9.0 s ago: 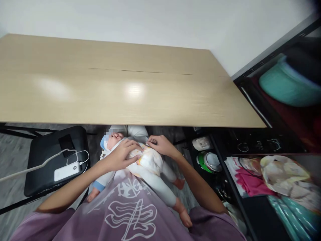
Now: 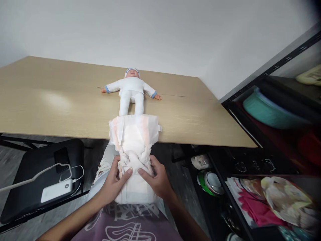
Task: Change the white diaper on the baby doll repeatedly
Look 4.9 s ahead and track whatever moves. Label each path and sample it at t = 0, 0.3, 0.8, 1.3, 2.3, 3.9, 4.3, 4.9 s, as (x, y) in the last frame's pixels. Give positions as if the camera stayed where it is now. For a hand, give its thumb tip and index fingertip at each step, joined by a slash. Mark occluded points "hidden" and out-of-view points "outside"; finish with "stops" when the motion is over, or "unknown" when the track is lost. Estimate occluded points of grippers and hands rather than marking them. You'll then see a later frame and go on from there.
baby doll in white outfit: (132, 92) (132, 92) (132, 92) (132, 92) (133, 91) (133, 80) (134, 88) (133, 92)
white diaper with orange print: (134, 159) (132, 162) (133, 163) (132, 155) (131, 153) (133, 111) stops
left hand: (132, 169)/(127, 164) (130, 163)/(125, 160) (129, 163)/(124, 159) (113, 133)/(114, 128) (141, 111)/(147, 111) (141, 96)/(147, 89) (128, 106)/(131, 101) (113, 117)/(126, 115)
right hand: (138, 169)/(141, 164) (140, 163)/(142, 156) (125, 143)/(125, 128) (123, 142)/(124, 128) (125, 141)/(125, 129) (141, 104)/(146, 90) unknown

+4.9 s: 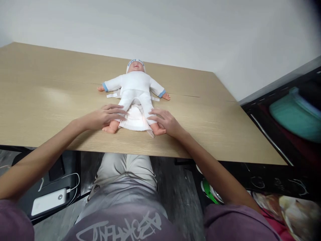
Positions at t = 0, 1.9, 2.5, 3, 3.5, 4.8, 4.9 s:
white diaper with orange print: (135, 116) (130, 96) (131, 101) stops
left hand: (111, 122)/(126, 120) (126, 76)/(119, 86) (149, 93)/(145, 88) (147, 99)/(147, 87) (144, 98)/(147, 86) (110, 96)/(105, 99) (110, 91)/(104, 96)

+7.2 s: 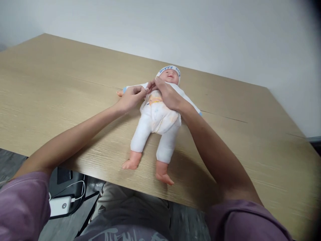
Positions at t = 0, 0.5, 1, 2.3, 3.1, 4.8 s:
left hand: (151, 89)/(142, 100) (163, 95)/(157, 100) (152, 93)/(149, 92) (157, 136)/(148, 129) (153, 131)/(150, 131) (156, 131)/(151, 124)
right hand: (155, 76)/(145, 90) (164, 68)/(144, 82) (177, 88)/(165, 87) (168, 137)/(168, 133) (159, 139)/(160, 131) (163, 131)/(165, 136)

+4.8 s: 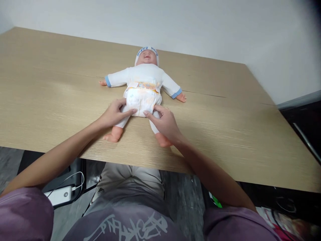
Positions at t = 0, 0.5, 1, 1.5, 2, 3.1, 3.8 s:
baby doll in white outfit: (143, 88) (143, 88) (143, 88) (144, 90) (145, 92) (145, 225) (149, 222)
white diaper with orange print: (141, 100) (142, 100) (142, 100) (143, 99) (144, 103) outside (161, 224)
left hand: (138, 112)/(134, 107) (137, 103)/(137, 104) (133, 104)/(135, 103) (125, 85)/(121, 82) (128, 80)/(121, 78) outside/(106, 230) (160, 240)/(167, 220)
right hand: (144, 111)/(148, 116) (144, 111)/(147, 114) (149, 114)/(151, 110) (169, 92)/(171, 90) (164, 90)/(168, 82) (158, 189)/(149, 175) (160, 195)/(159, 192)

